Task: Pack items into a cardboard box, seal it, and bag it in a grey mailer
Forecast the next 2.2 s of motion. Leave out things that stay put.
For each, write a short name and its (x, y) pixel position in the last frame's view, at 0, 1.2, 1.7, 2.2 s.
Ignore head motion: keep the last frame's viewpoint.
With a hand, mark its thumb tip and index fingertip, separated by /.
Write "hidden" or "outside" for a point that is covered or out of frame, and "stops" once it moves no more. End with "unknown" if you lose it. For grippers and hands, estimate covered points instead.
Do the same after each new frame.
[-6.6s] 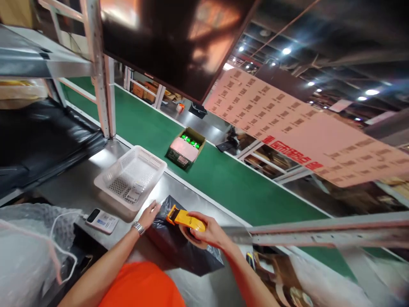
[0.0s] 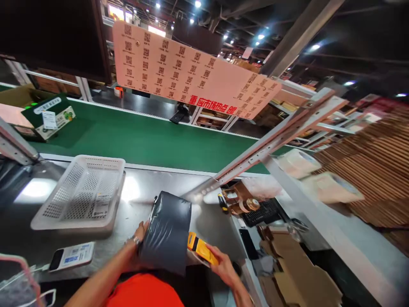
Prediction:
grey plastic mailer bag: hidden (169, 230) (166, 193) hidden
yellow tape dispenser with tape roll: (201, 251) (195, 224) (191, 208) hidden
right hand: (211, 267)/(203, 247) (198, 220)/(192, 216) (194, 204)/(190, 204) unknown

